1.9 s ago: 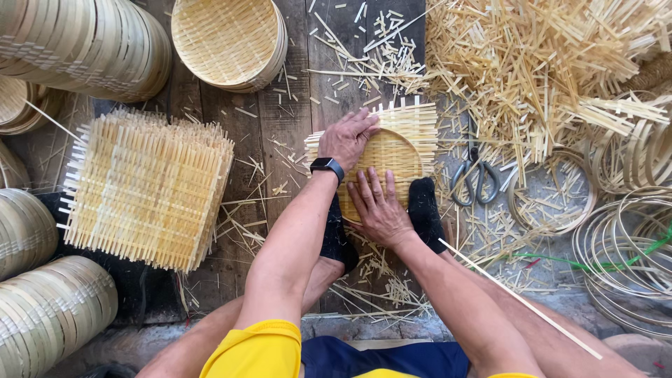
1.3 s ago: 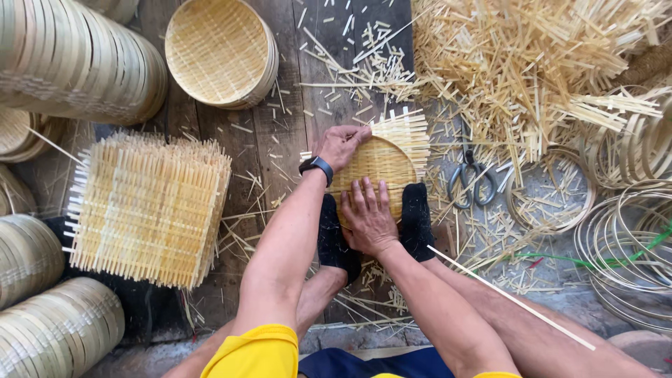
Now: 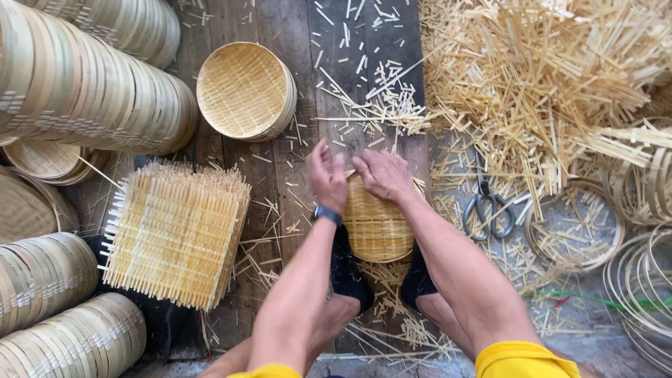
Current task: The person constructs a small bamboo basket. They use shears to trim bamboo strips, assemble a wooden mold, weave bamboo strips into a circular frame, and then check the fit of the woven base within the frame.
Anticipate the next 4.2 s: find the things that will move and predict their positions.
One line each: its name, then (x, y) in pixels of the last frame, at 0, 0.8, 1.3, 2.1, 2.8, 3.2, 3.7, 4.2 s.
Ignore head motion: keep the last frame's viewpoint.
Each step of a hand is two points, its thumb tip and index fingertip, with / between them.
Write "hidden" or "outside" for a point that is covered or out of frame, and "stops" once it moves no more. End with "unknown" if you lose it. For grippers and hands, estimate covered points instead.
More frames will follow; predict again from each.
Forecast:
metal shears: (486, 202) (486, 202) (486, 202) (486, 202) (478, 208) (488, 238) (447, 213) (443, 205)
long thin bamboo strip: (458, 348) (458, 348) outside hidden hidden hidden hidden hidden
left hand: (338, 163)/(326, 150) (335, 178)/(302, 174) (350, 160)/(348, 174) (367, 254)/(377, 246) (395, 232)/(357, 189) (406, 238)/(383, 189) (405, 234)/(383, 189) (405, 243)/(397, 194)
right hand: (353, 161)/(359, 164) (370, 157)/(382, 147) (549, 333)/(550, 336) (483, 287)/(478, 285) (474, 230)/(480, 221) (476, 252)/(490, 253) (449, 225)/(470, 212) (451, 204)/(467, 202)

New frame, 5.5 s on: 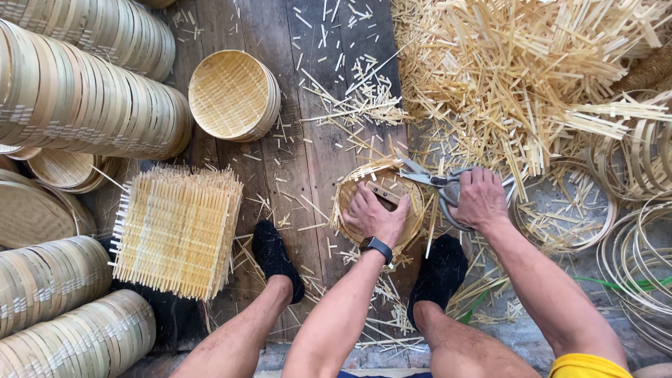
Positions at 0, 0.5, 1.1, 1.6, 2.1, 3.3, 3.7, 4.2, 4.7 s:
metal shears: (441, 185) (442, 187) (435, 186) (428, 182) (434, 190) (445, 187) (436, 183) (435, 181) (426, 179)
left hand: (409, 199)/(360, 182) (407, 210)/(370, 176) (405, 219)/(380, 180) (400, 233)/(391, 189) (390, 231)/(395, 196) (400, 226)/(377, 177) (397, 229)/(393, 180) (392, 228)/(395, 180) (402, 208)/(369, 178)
right hand: (448, 196)/(470, 182) (458, 188)/(467, 178) (438, 200)/(463, 184) (434, 188)/(454, 173) (432, 198)/(454, 175) (455, 182)/(469, 180) (456, 180)/(465, 181) (453, 180)/(462, 179) (441, 184)/(454, 178)

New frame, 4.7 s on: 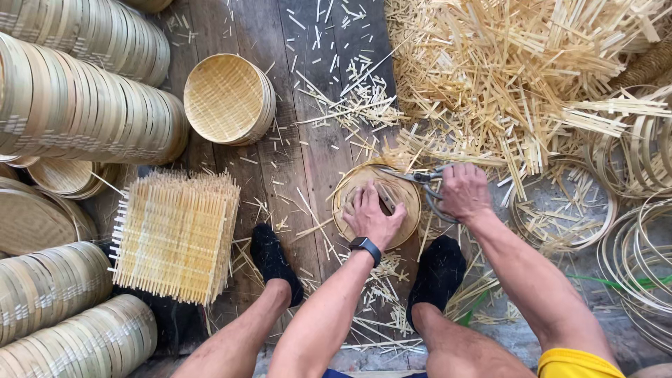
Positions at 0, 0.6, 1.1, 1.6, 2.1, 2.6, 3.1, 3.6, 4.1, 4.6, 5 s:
round wooden mold: (378, 206) (374, 211) (374, 214) (373, 218) (369, 209) (373, 212) (374, 215) (373, 217) (372, 220) (371, 217) (374, 213)
metal shears: (426, 181) (435, 185) (429, 184) (423, 186) (493, 214) (480, 153) (465, 171) stops
left hand: (402, 209)/(369, 179) (392, 229)/(387, 191) (383, 242)/(392, 208) (385, 242)/(396, 225) (390, 212)/(366, 189) (379, 199)/(367, 178) (398, 180)/(390, 175) (381, 165)/(377, 161) (339, 201)/(333, 199) (348, 242)/(348, 242) (352, 239)/(350, 243)
right hand: (441, 185)/(455, 179) (457, 190)/(465, 179) (454, 185)/(464, 188) (442, 188)/(451, 187) (478, 227)/(492, 231) (480, 167)/(497, 176) (411, 213)/(420, 210) (412, 217)/(422, 214) (408, 226)/(418, 220) (409, 234)/(413, 233) (408, 232)/(414, 234)

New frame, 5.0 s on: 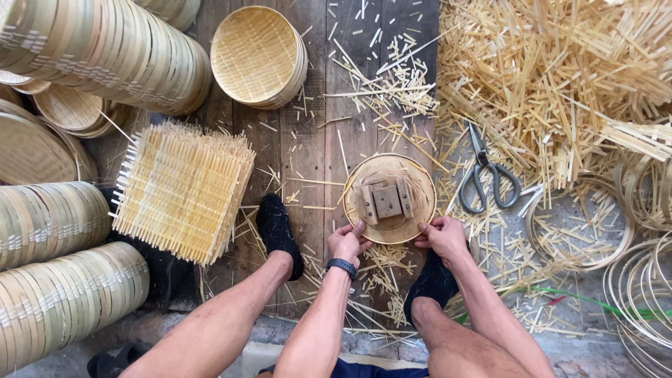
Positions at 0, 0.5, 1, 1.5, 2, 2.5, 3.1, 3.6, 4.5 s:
woven bamboo mat forming a round tray: (390, 198) (395, 181) (387, 184) (365, 175) (381, 141) (247, 52) (254, 59) stops
round wooden mold: (387, 198) (409, 193) (443, 202) (458, 221) (426, 239) (429, 239) (405, 231) (357, 199) (368, 213)
square woven bamboo mat: (182, 193) (182, 193) (182, 193) (182, 193) (182, 193) (182, 193) (182, 193) (182, 193) (297, 150)
left hand: (361, 221)/(358, 225) (392, 211)/(376, 182) (349, 181)/(359, 175) (356, 155)/(340, 138) (356, 191)/(368, 178) (266, 100)/(271, 91) (341, 161)/(343, 157) (317, 175)/(308, 159) (317, 218)/(337, 201)
right hand: (420, 223)/(425, 226) (420, 193)/(419, 184) (472, 200)/(448, 182) (490, 228)/(464, 207) (461, 240)/(439, 224) (472, 239)/(446, 230) (456, 228)/(426, 214) (413, 211)/(406, 206) (441, 204)/(418, 206)

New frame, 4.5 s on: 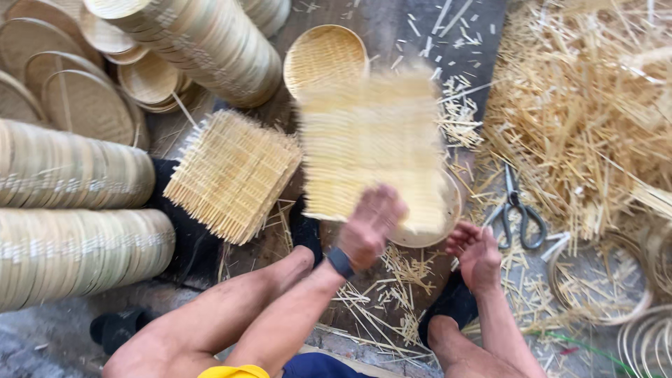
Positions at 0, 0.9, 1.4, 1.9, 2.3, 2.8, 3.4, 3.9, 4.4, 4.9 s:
square woven bamboo mat: (370, 150) (423, 204) (425, 199) (428, 194) (442, 201) stops
thin bamboo hoop: hidden (618, 274) (646, 281) (664, 284) (650, 284) outside outside (490, 259) (471, 266) (464, 272)
left hand: (375, 215)/(404, 201) (380, 198)/(374, 187) (389, 195)/(380, 182) (396, 192)/(367, 162) (519, 212)/(535, 220) (501, 241)/(514, 288) (483, 222)/(470, 270) (396, 171)/(411, 191) (392, 165)/(391, 191) (416, 178)/(404, 201)
right hand: (486, 229)/(461, 227) (468, 229)/(473, 221) (581, 295)/(603, 292) (660, 336)/(656, 326) outside (515, 310)/(514, 288) (492, 277)/(501, 272) (639, 239)/(588, 238) (593, 230)/(560, 251) (577, 222)/(574, 260)

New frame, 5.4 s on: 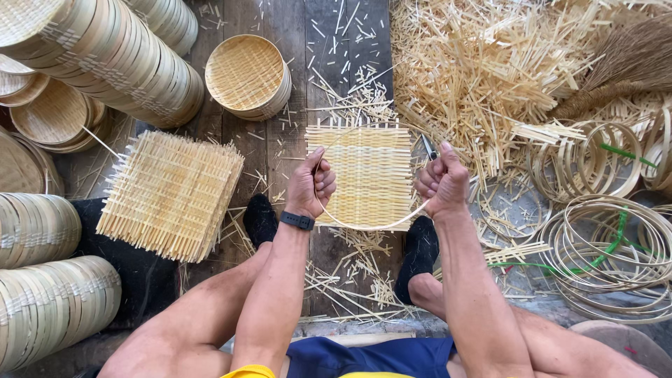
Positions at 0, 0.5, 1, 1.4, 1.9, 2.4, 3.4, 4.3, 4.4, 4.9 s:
square woven bamboo mat: (359, 175) (359, 175) (359, 175) (359, 175) (359, 175) (359, 175) (355, 159) (360, 155) (360, 157) (355, 172)
thin bamboo hoop: (374, 191) (361, 175) (352, 174) (349, 173) (349, 175) (351, 177) (355, 172) stops
left hand: (317, 149)/(322, 167) (308, 151)/(312, 152) (313, 175)/(310, 164) (310, 173)/(306, 167) (310, 174)/(305, 169) (311, 176)/(307, 171) (341, 141)/(335, 128) (355, 133)/(355, 127) (355, 132)/(356, 128) (356, 133)/(352, 134)
right hand: (447, 142)/(446, 173) (413, 164)/(408, 164) (391, 170)/(395, 165) (389, 171)/(393, 166) (389, 172)/(391, 167) (390, 172)/(394, 168) (337, 202)/(342, 162) (331, 200)/(332, 173) (332, 203)/(333, 177) (362, 133)/(360, 131)

